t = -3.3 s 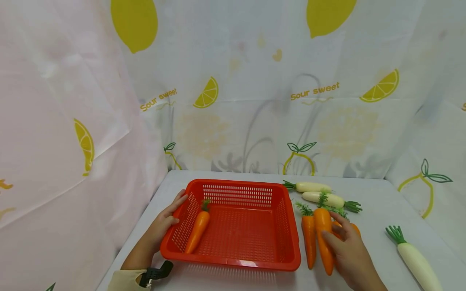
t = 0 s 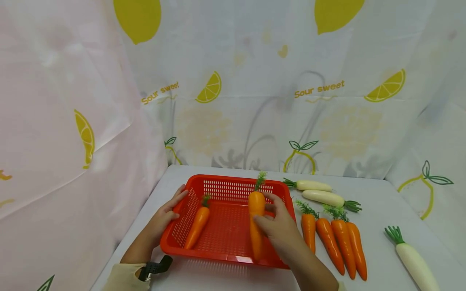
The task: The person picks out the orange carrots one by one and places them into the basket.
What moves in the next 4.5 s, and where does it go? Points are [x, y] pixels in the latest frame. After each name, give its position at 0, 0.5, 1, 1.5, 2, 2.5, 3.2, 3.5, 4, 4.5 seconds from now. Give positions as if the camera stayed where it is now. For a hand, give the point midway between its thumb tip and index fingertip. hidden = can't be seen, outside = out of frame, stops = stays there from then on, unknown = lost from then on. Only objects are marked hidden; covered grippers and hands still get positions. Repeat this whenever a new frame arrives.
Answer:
orange carrot: [256, 222] [248, 218] [242, 219] [233, 215] [228, 213] [221, 213] [216, 217] [214, 220] [214, 224] [209, 226]
right hand: [253, 203] [246, 199] [238, 200] [230, 197] [224, 195] [217, 196] [211, 202] [209, 207] [209, 210] [211, 210]

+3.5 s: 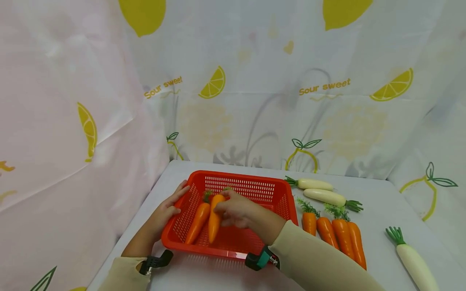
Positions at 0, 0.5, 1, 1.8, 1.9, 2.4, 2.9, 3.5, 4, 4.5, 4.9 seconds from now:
right hand: [210, 203] [210, 206] [213, 206] [216, 204] [217, 203] [218, 202] [224, 203] [237, 207] [253, 207] [273, 205] [289, 204]

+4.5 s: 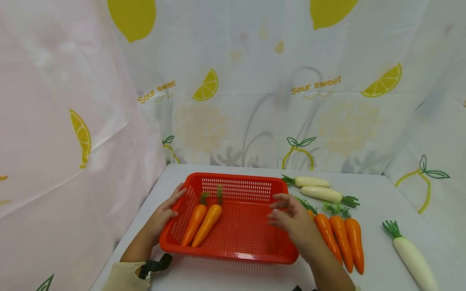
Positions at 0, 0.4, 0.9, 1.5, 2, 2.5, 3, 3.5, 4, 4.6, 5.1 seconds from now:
right hand: [269, 204] [285, 202] [293, 203] [300, 207] [307, 211] [313, 214] [320, 218] [330, 217] [337, 219] [346, 221] [352, 228]

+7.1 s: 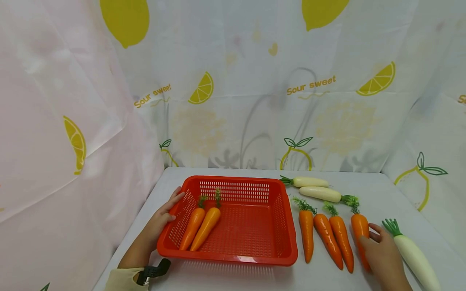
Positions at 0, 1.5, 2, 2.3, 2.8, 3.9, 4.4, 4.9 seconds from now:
orange carrot: [362, 240] [355, 236] [352, 234] [348, 233] [336, 234] [318, 231] [308, 229] [302, 226]
right hand: [366, 235] [360, 226] [356, 223] [353, 223] [338, 223] [318, 221] [308, 218] [303, 214]

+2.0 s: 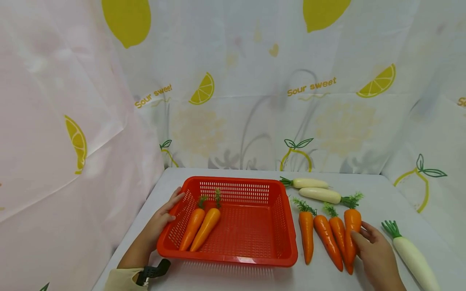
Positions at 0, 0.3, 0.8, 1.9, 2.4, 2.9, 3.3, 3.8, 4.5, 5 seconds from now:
orange carrot: [352, 235] [348, 235] [336, 235] [318, 232] [308, 230] [302, 227] [300, 222] [293, 218] [280, 216] [273, 214]
right hand: [356, 225] [353, 224] [337, 225] [318, 222] [308, 219] [303, 215] [302, 209] [294, 207] [280, 204] [271, 201]

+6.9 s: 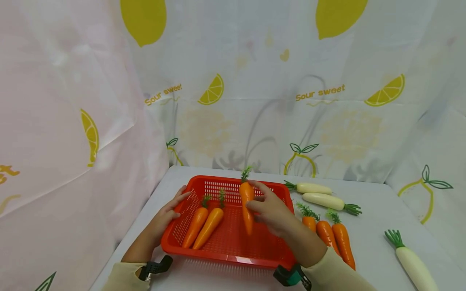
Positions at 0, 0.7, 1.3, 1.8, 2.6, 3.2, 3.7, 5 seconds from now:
orange carrot: [248, 206] [238, 211] [230, 210] [227, 214] [230, 219] [224, 227] stops
right hand: [242, 191] [233, 197] [224, 196] [222, 200] [226, 203] [223, 208] [221, 211] [227, 218]

